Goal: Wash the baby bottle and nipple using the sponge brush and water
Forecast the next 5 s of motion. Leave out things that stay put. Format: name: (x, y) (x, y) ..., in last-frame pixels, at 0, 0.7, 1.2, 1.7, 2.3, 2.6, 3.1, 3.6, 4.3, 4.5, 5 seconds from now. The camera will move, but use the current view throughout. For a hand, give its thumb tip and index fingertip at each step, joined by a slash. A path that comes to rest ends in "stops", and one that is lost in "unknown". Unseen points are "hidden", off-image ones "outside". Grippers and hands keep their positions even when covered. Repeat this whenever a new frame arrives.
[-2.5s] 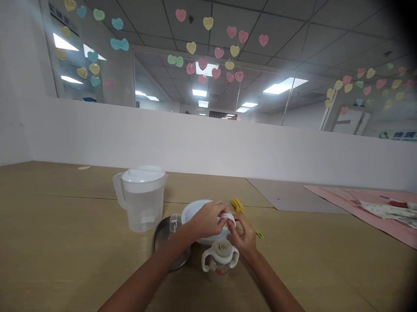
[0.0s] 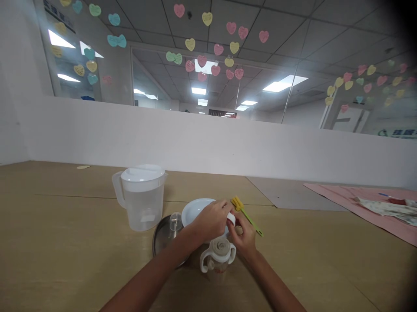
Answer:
left hand: (224, 218)/(231, 216) (234, 223)/(236, 208) (225, 212)/(232, 213) (229, 213)/(233, 205) (222, 217)/(226, 216) (226, 216)/(231, 213) (225, 218)/(226, 216) (225, 217)/(228, 209) (222, 218)/(225, 216) (219, 212)/(223, 209) (220, 221)/(228, 218)
right hand: (230, 222)/(229, 216) (239, 217)/(234, 214) (232, 219)/(233, 209) (234, 217)/(234, 210) (229, 219)/(228, 217) (233, 220)/(232, 213) (233, 219)/(232, 215) (233, 219)/(234, 213) (232, 222)/(232, 215) (233, 225)/(232, 212) (236, 222)/(232, 214)

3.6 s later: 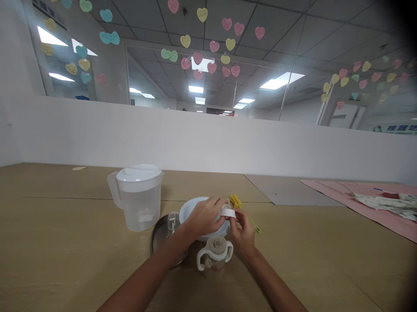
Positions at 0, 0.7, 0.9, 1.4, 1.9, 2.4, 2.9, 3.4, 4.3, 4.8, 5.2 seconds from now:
baby bottle with white handles: (215, 255) (215, 255) (215, 255) (215, 255) (215, 255) (209, 257) (206, 256) (205, 260) (203, 267) stops
white collar ring with nipple: (227, 212) (226, 216) (222, 210) (224, 217) (225, 244) (214, 238) (211, 242) (209, 237) (207, 242) stops
left hand: (222, 215)/(225, 208) (219, 216)/(222, 214) (216, 210)/(220, 208) (216, 219)/(225, 216) (221, 246)/(236, 238) (217, 252)/(213, 234) (217, 244)/(210, 235) (220, 245)/(217, 216) (192, 247)/(197, 234) (200, 252)/(202, 235) (202, 252)/(203, 232)
right hand: (231, 217)/(231, 212) (229, 220)/(230, 214) (230, 223)/(229, 210) (234, 220)/(229, 212) (239, 223)/(232, 221) (218, 250)/(217, 237) (213, 255)/(219, 248) (214, 251)/(219, 248) (210, 257)/(214, 248) stops

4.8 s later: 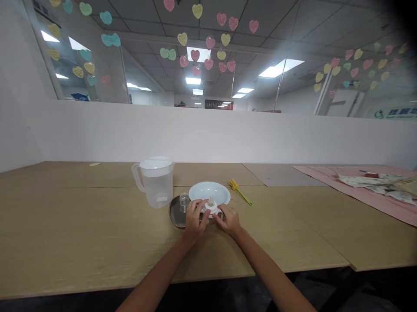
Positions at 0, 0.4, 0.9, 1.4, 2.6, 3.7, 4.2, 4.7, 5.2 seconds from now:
clear plastic bottle cap: (184, 202) (184, 202) (184, 202) (184, 202) (184, 202) hidden (182, 198) (203, 199) (210, 200)
left hand: (207, 210)/(208, 202) (209, 210)/(208, 199) (210, 212)/(209, 201) (213, 211)/(211, 201) (213, 212)/(207, 201) (188, 206)/(186, 197) (182, 202)/(180, 195) (201, 209)/(198, 198) (208, 213)/(209, 199)

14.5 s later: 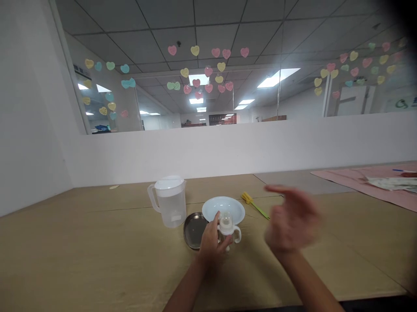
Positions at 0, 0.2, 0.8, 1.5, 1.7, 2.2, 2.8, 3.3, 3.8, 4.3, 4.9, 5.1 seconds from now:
clear plastic bottle cap: (226, 220) (225, 219) (227, 218) (229, 218) (230, 218) (235, 220) (240, 213) (234, 215) (231, 216) hidden hidden hidden
left hand: (228, 236)/(218, 213) (227, 236)/(218, 213) (227, 236)/(218, 214) (227, 237)/(221, 215) (228, 237)/(221, 215) (230, 238)/(223, 216) (230, 237)/(222, 215) (229, 236)/(222, 215) (229, 237)/(222, 215) (229, 236)/(222, 215) (230, 234)/(225, 227) (229, 234)/(224, 224)
right hand: (260, 207)/(264, 191) (226, 215)/(229, 201) (223, 222)/(228, 211) (224, 221)/(230, 210) (227, 224)/(232, 209) (232, 227)/(239, 211) (240, 216)/(238, 204) (234, 220)/(229, 212) (233, 217)/(225, 212) (232, 217)/(228, 219) (223, 227)/(225, 220) (225, 227)/(223, 219)

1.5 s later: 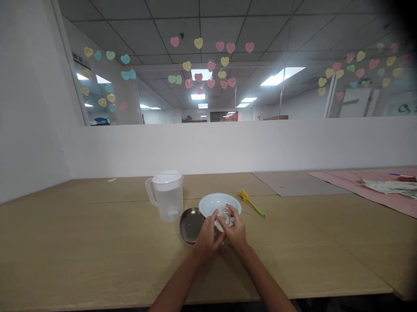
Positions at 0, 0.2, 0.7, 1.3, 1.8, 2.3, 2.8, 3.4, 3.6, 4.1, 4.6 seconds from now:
clear plastic bottle cap: (225, 214) (226, 214) (231, 217) (236, 210) (230, 212) (227, 212) hidden hidden hidden hidden hidden
left hand: (223, 233)/(217, 211) (223, 233)/(217, 212) (225, 234)/(219, 212) (225, 233)/(219, 211) (224, 232)/(218, 211) (224, 232)/(219, 211) (224, 232)/(218, 211) (225, 230)/(221, 223) (225, 230)/(220, 220) (225, 231)/(219, 214) (224, 231)/(218, 213)
right hand: (220, 217)/(226, 207) (222, 220)/(228, 206) (227, 223)/(235, 208) (236, 213)/(235, 201) (230, 217)/(225, 209) (230, 214)/(222, 209) (228, 213)/(224, 215) (219, 223)/(221, 217) (221, 223)/(219, 215) (232, 214)/(229, 205) (228, 218)/(225, 211)

